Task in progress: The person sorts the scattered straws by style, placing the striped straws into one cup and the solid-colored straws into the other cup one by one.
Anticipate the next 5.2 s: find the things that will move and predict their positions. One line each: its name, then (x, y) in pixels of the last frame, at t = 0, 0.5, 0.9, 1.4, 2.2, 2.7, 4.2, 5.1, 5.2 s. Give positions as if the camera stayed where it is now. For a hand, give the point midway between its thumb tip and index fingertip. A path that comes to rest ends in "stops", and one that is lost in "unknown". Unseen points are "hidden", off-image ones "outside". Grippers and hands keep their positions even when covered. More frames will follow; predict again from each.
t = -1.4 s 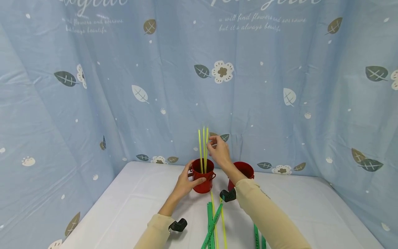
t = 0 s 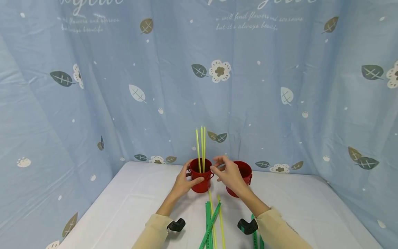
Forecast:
yellow straw: (223, 228) (223, 228) (223, 228) (223, 228) (223, 228) (222, 229) (228, 227) (232, 222) (232, 219)
right hand: (210, 166) (216, 183) (217, 198) (219, 209) (217, 218) (218, 220) (220, 217) (223, 208) (223, 206)

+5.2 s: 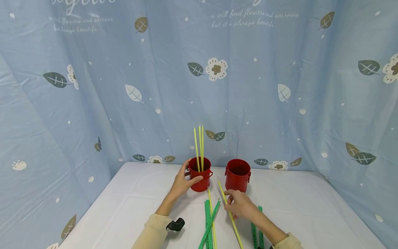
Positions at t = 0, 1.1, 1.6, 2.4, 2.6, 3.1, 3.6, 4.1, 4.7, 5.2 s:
yellow straw: (231, 217) (228, 198) (223, 183) (218, 169) (217, 162) (213, 150) (208, 140) (209, 137) (207, 142) (203, 149)
right hand: (222, 204) (222, 181) (220, 169) (216, 155) (215, 150) (212, 139) (207, 131) (209, 129) (206, 137) (205, 143)

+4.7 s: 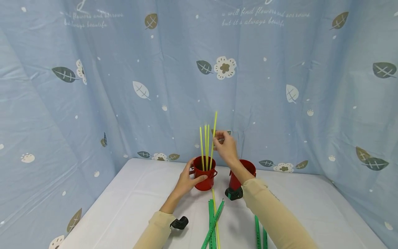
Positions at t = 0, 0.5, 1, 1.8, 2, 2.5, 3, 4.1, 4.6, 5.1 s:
yellow straw: (213, 141) (209, 148) (209, 148) hidden hidden hidden hidden hidden hidden hidden
right hand: (213, 137) (211, 142) (210, 153) (211, 181) (213, 187) (216, 204) (217, 220) (216, 218) (214, 216) (216, 214)

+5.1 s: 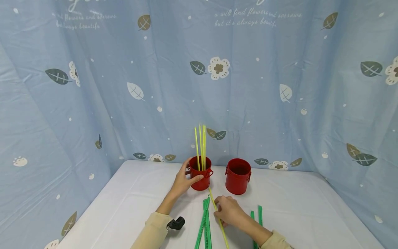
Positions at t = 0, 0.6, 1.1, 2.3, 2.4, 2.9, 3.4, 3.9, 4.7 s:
yellow straw: (220, 221) (222, 221) (223, 220) (222, 209) (222, 205) (219, 185) (218, 167) (215, 144) (210, 133)
right hand: (213, 213) (214, 212) (216, 208) (218, 192) (218, 189) (218, 172) (216, 158) (213, 141) (209, 127)

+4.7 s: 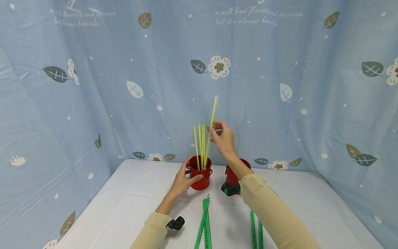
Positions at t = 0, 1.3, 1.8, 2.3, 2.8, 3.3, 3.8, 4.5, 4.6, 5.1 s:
yellow straw: (210, 133) (197, 147) (197, 147) (197, 147) hidden hidden hidden hidden hidden hidden
left hand: (194, 167) (194, 167) (194, 167) (195, 167) (195, 167) (193, 165) (201, 161) (220, 164) (223, 165) (233, 166)
right hand: (210, 126) (204, 141) (204, 149) (206, 157) (218, 169) (231, 181) (240, 193) (254, 204) (256, 206) (260, 214)

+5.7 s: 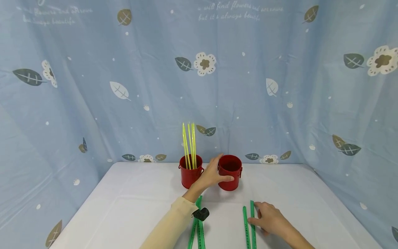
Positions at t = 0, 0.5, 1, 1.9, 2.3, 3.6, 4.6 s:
green wrapped straw: (253, 226) (253, 226) (254, 226) (260, 224) (259, 221) (255, 197) (246, 155)
right hand: (251, 217) (250, 220) (250, 220) (256, 216) (254, 212) (254, 176) (250, 142)

